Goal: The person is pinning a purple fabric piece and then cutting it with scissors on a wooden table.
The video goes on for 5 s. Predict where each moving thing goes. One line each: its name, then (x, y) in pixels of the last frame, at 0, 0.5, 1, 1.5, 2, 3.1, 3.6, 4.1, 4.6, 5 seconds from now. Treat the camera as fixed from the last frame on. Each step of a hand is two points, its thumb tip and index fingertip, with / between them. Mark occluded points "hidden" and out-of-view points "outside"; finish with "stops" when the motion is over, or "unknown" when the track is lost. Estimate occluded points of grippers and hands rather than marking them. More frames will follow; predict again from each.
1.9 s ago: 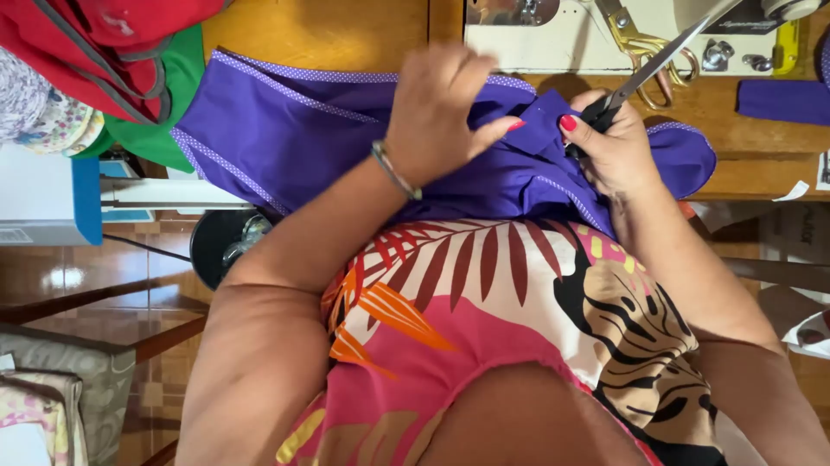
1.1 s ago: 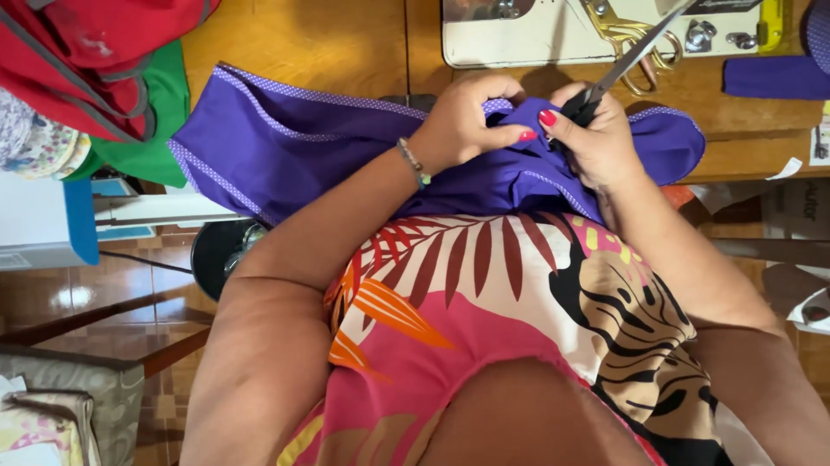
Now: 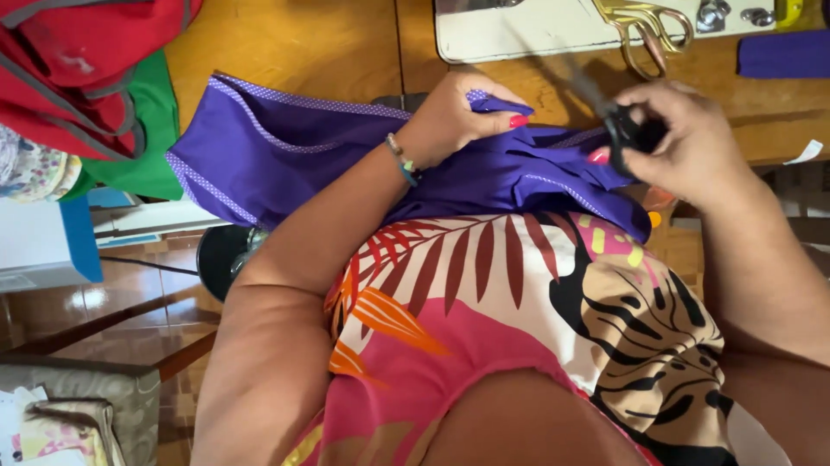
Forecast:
black-handled scissors: (602, 106) (560, 121) (553, 118) (554, 122) (553, 123) (548, 121) (554, 122) (547, 117) (546, 113) (540, 110)
left hand: (525, 122)/(527, 109) (508, 121)/(517, 104) (511, 117)/(513, 97) (512, 116)/(505, 91) (511, 117)/(508, 101) (496, 107)/(478, 114) (497, 104)/(497, 95) (497, 101)/(499, 97) (499, 103)/(502, 97) (484, 97)/(490, 101)
right hand: (619, 147)/(618, 108) (579, 162)/(584, 108) (569, 156)/(576, 111) (567, 163)/(575, 118) (562, 168)/(571, 121) (567, 155)/(559, 110) (571, 157)/(564, 113) (566, 155)/(554, 114) (564, 148)/(557, 107) (563, 145)/(552, 103)

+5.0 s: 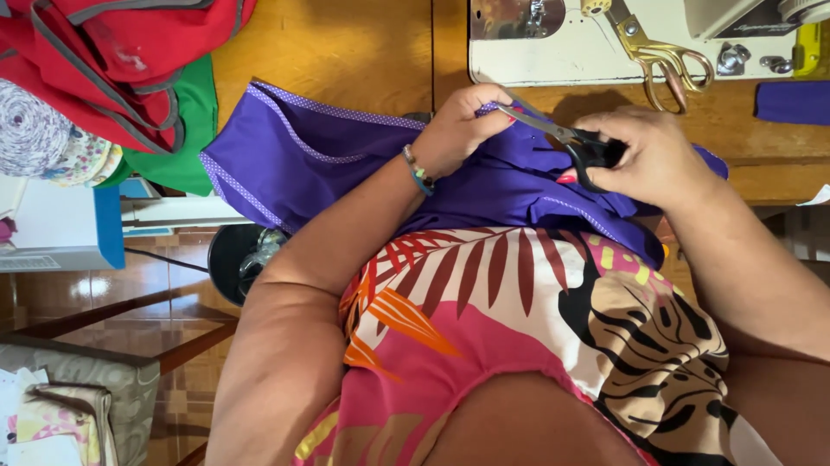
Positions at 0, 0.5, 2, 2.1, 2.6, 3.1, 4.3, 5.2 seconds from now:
purple garment with polka-dot trim: (477, 188) (477, 188) (478, 191) (476, 192) (475, 191) (476, 190) (530, 155) (455, 182)
black-handled scissors: (563, 133) (563, 134) (560, 133) (559, 132) (556, 130) (556, 131) (558, 66) (558, 66)
left hand: (512, 117)/(517, 122) (516, 117)/(525, 116) (519, 121)/(523, 124) (518, 120)/(523, 122) (519, 119)/(525, 124) (519, 117)/(533, 117) (545, 196)/(522, 188) (364, 246)/(373, 245)
right hand: (582, 168)/(575, 128) (583, 168)/(573, 137) (574, 170)/(574, 128) (574, 171)/(573, 128) (571, 169)/(571, 122) (570, 167)/(569, 126) (571, 112)/(579, 129) (569, 191)/(562, 179)

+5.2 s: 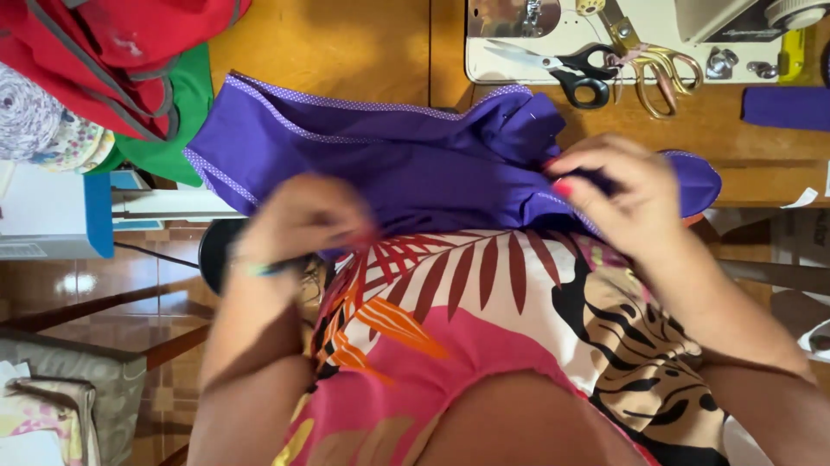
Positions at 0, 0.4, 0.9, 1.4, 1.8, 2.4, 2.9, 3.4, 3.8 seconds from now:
purple garment with polka-dot trim: (447, 171) (444, 169) (443, 173) (496, 204) (483, 209) (475, 210) (472, 208) (472, 212) (476, 214)
left hand: (356, 232)/(365, 233) (212, 251)/(197, 243) (398, 198)/(397, 124) (537, 155)/(530, 140) (528, 154)/(525, 141) (533, 177)/(504, 163) (520, 165)/(494, 174) (511, 169)/(510, 170) (532, 178)/(514, 164)
right hand: (559, 182)/(553, 171) (558, 129)/(538, 114) (568, 151)/(549, 114) (581, 131)/(582, 114) (563, 151)/(556, 139) (547, 151)/(549, 157) (570, 164)/(553, 164) (536, 175)/(541, 163) (537, 165)/(544, 157)

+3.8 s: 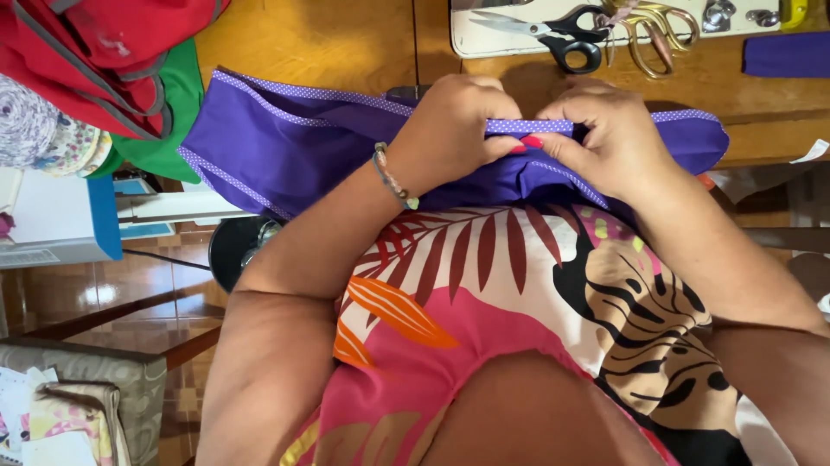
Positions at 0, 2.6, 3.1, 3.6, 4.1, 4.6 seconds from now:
purple garment with polka-dot trim: (469, 190) (466, 158) (446, 167) (450, 169) (448, 173) (444, 176)
left hand: (525, 149)/(505, 136) (519, 116)/(508, 120) (499, 118)/(487, 123) (511, 120)/(490, 128) (498, 119)/(463, 130) (502, 126)/(466, 136)

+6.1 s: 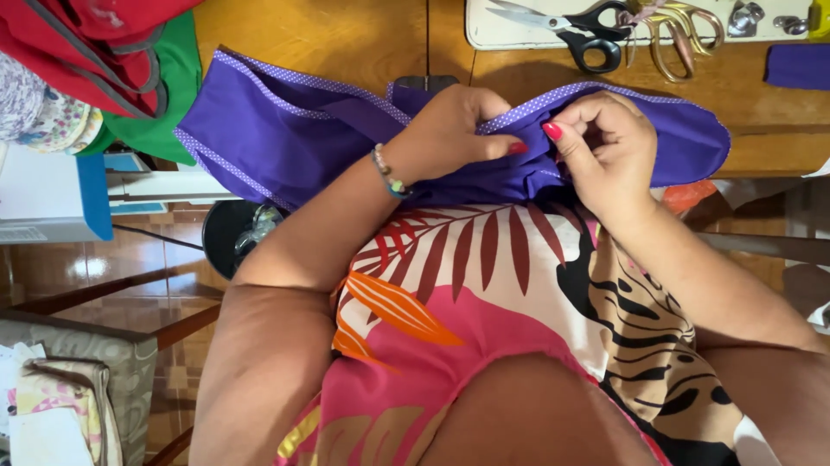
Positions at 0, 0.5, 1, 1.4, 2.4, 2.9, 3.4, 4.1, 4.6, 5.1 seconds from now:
purple garment with polka-dot trim: (467, 184) (469, 185) (469, 183) (468, 198) (455, 156) (479, 171) (470, 168) stops
black-handled scissors: (559, 23) (559, 23) (559, 23) (559, 23) (559, 23) (559, 23) (557, 29) (576, 129) (545, 116) (545, 111)
left hand: (526, 147)/(498, 154) (514, 140)/(524, 130) (508, 138)/(518, 128) (527, 179)/(536, 160) (487, 92)/(482, 94) (547, 103)/(535, 98) (527, 114)/(531, 103) (522, 99)/(518, 107) (519, 99)/(527, 98) (519, 98)/(527, 103)
right hand: (548, 120)/(559, 131) (543, 130)/(556, 119) (547, 134)/(560, 115) (573, 149)/(559, 114) (565, 102)/(569, 85) (573, 90)/(573, 71) (564, 46)/(551, 11) (580, 109)/(561, 116) (543, 116)/(536, 122) (544, 112)/(536, 123)

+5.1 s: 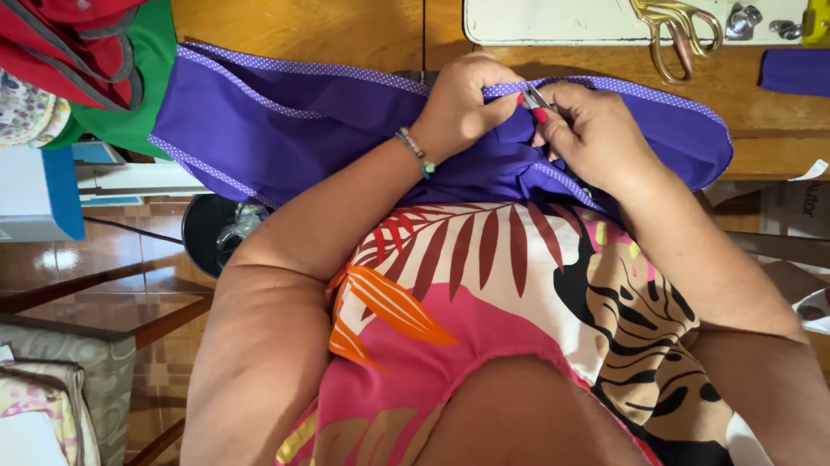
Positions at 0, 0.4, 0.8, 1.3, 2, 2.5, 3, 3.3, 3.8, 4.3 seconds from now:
black-handled scissors: (545, 111) (537, 103) (538, 98) (546, 108) (542, 107) (539, 107) (538, 107) (535, 101) (540, 91) (538, 98)
left hand: (518, 97)/(525, 101) (518, 98)/(494, 113) (519, 100)/(498, 113) (520, 105)/(523, 103) (516, 106)/(506, 117) (517, 106)/(515, 114) (517, 107)/(518, 111) (519, 105)/(516, 112) (522, 98)/(526, 96) (520, 99)/(531, 93)
right hand: (542, 111)/(534, 122) (543, 106)/(536, 114) (540, 102)/(534, 98) (547, 113)/(540, 114) (546, 113)/(535, 114) (542, 112)/(533, 112) (544, 110)/(533, 112) (546, 114)/(535, 94) (543, 99)/(540, 91) (545, 108)/(533, 89)

